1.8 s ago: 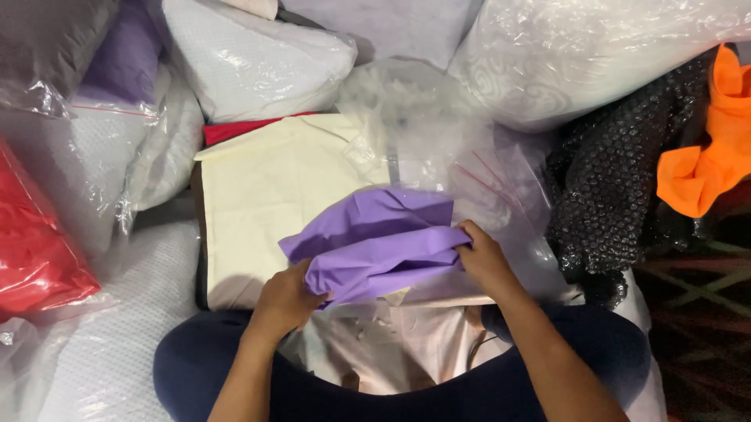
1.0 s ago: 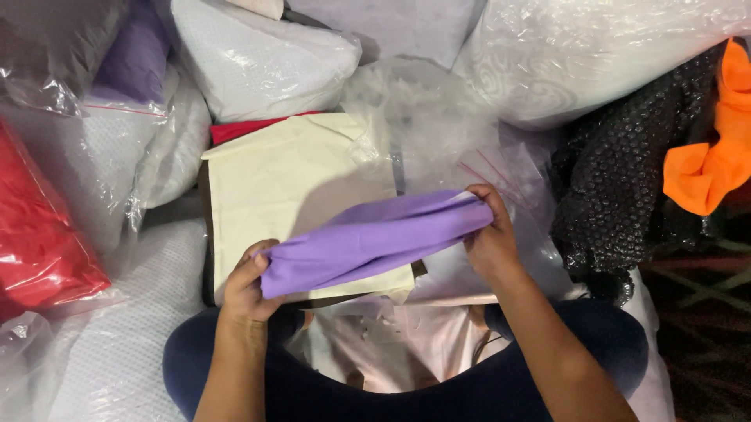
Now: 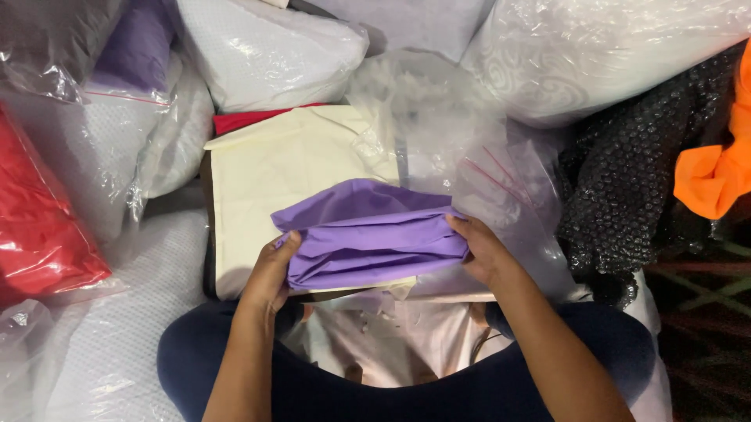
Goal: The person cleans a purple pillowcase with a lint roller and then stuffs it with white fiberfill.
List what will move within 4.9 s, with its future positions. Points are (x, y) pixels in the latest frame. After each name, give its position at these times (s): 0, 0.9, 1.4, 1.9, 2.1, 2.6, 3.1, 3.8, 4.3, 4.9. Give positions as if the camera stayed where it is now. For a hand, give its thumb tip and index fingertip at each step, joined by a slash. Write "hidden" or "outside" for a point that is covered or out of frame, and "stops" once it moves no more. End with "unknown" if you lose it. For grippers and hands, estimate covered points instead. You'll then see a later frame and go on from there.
left hand: (296, 231)/(306, 236) (269, 237)/(292, 241) (279, 226)/(288, 226) (318, 240)/(304, 232) (302, 229)/(305, 225) (299, 231)/(304, 238) (295, 220)/(319, 235) (286, 211)/(299, 217) (345, 247)/(299, 208) (305, 225)/(307, 215)
right hand: (449, 218)/(440, 216) (457, 241)/(453, 217) (449, 228)/(440, 210) (435, 220)/(432, 224) (432, 218)/(427, 218) (424, 217)/(434, 214) (440, 215)/(454, 207) (431, 220)/(433, 217) (433, 224)/(432, 222) (430, 211)/(427, 217)

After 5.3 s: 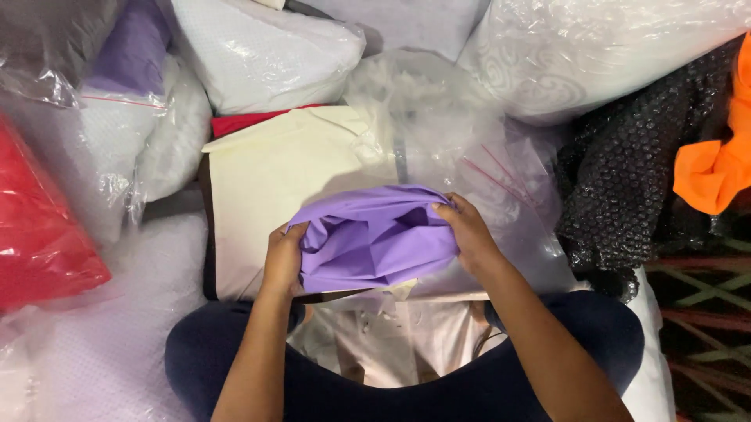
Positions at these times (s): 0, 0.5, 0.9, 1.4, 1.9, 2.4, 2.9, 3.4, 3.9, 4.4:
purple pillowcase: (373, 237) (380, 232) (378, 228) (375, 220) (381, 222) (362, 217) stops
clear plastic bag of fiberfill: (418, 115) (418, 115) (418, 115) (418, 115) (418, 115) (418, 115) (420, 114) (418, 115) (424, 134) (423, 127)
left hand: (303, 223)/(311, 226) (342, 227)/(344, 212) (344, 215)/(347, 195) (343, 203)/(340, 174) (355, 213)/(355, 168) (389, 189)/(386, 150) (390, 188)/(386, 154) (387, 189)/(400, 160) (383, 199)/(394, 174) (383, 196)/(397, 162)
right hand: (433, 204)/(433, 203) (433, 206)/(429, 201) (419, 214)/(435, 183) (403, 263)/(395, 260) (408, 271)/(385, 253) (426, 211)/(419, 177) (436, 196)/(421, 169) (403, 129)/(401, 124) (397, 120)/(401, 109) (405, 99)/(410, 89)

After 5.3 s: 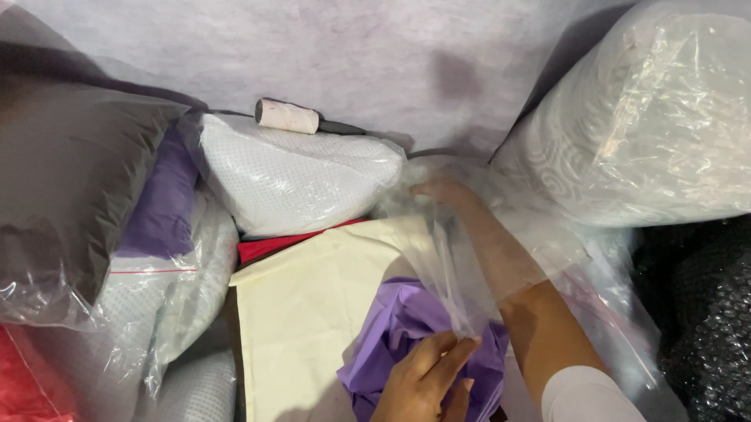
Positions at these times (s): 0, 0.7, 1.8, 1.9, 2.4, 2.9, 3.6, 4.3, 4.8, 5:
clear plastic bag of fiberfill: (472, 234) (474, 239) (476, 258) stops
handful of white fiberfill: hidden (458, 190) (460, 384) (456, 378) (448, 390) (456, 362) (463, 365) (451, 363) (408, 358) (418, 363)
left hand: (461, 383)/(475, 345) (449, 387)/(461, 338) (455, 411)/(444, 375) (442, 411)/(435, 380) (416, 373)/(416, 367) (430, 387)/(398, 335) (422, 375)/(422, 347) (427, 381)/(418, 375) (387, 358)/(377, 360) (397, 362)/(389, 365)
right hand: (414, 193)/(419, 180) (449, 199)/(444, 192) outside/(449, 405) outside/(446, 406) outside/(437, 413) (485, 373)/(502, 333) (479, 364)/(501, 335) (461, 380)/(470, 346) (489, 336)/(486, 332) (445, 371)/(448, 339)

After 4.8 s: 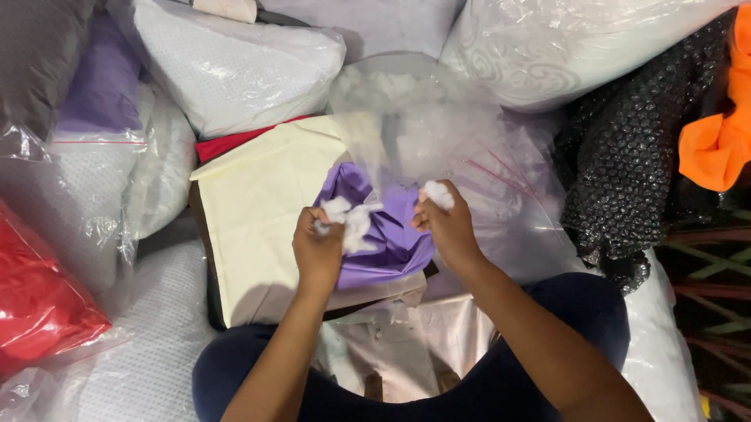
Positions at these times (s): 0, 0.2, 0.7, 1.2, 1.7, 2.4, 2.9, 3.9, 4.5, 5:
handful of white fiberfill: (356, 223) (363, 226) (369, 235) (358, 226) (357, 226) (355, 226) (354, 228) (369, 226) (377, 226) (356, 237)
left hand: (338, 227)/(328, 225) (346, 227)/(338, 227) (372, 243)/(363, 230) (341, 229)/(333, 221) (343, 230)/(331, 226) (335, 235)/(320, 221) (364, 255)/(348, 223) (364, 243)/(359, 224) (334, 231)/(320, 207) (288, 241)/(289, 224)
right hand: (424, 198)/(423, 197) (387, 230)/(391, 207) (370, 241)/(368, 212) (380, 222)/(384, 196) (403, 231)/(398, 224) (382, 295)/(388, 297) (372, 245)/(369, 239) (388, 244)/(385, 234) (386, 215)/(389, 205) (362, 260)/(339, 246)

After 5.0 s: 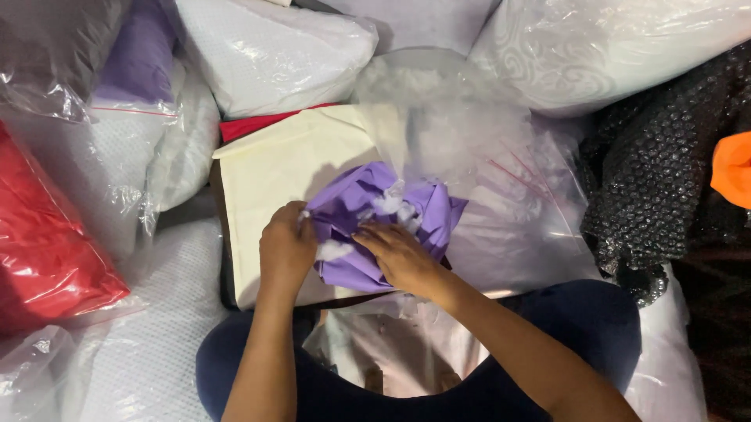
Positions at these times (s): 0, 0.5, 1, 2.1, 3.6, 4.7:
handful of white fiberfill: (390, 215) (390, 215) (390, 215) (371, 234) (371, 217) (386, 223)
left hand: (306, 225)/(308, 208) (296, 221)/(293, 207) (318, 246)/(290, 232) (377, 251)/(374, 220) (313, 217)/(309, 215) (329, 234)/(318, 223)
right hand: (377, 250)/(355, 234) (398, 227)/(382, 216) (436, 220)/(443, 214) (378, 247)/(373, 222) (409, 214)/(404, 209) (368, 258)/(342, 244)

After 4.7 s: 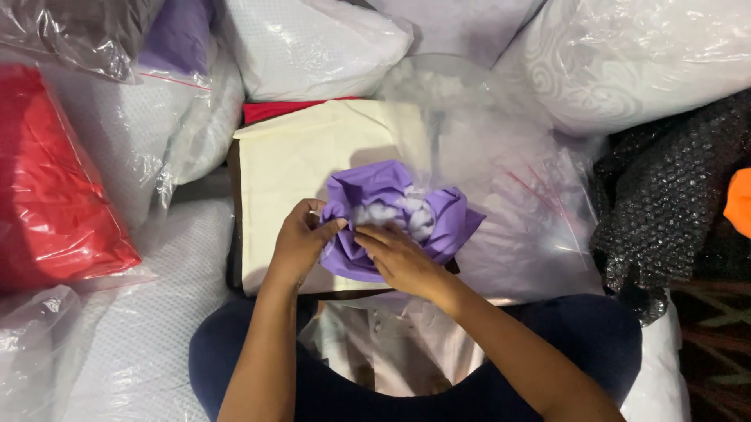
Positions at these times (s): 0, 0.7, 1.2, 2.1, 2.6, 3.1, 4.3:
clear plastic bag of fiberfill: (458, 120) (458, 120) (458, 120) (458, 120) (461, 121) (453, 143) (451, 125)
left hand: (341, 223)/(330, 212) (328, 216)/(330, 199) (339, 216)/(316, 194) (433, 195)/(437, 179) (421, 179)/(420, 182) (419, 176)/(420, 171) (414, 187)/(418, 146)
right hand: (375, 252)/(352, 235) (460, 203)/(463, 199) (456, 202)/(467, 195) (464, 196)/(462, 163) (417, 169)/(446, 124) (383, 110)/(390, 87) (440, 88)/(449, 81)

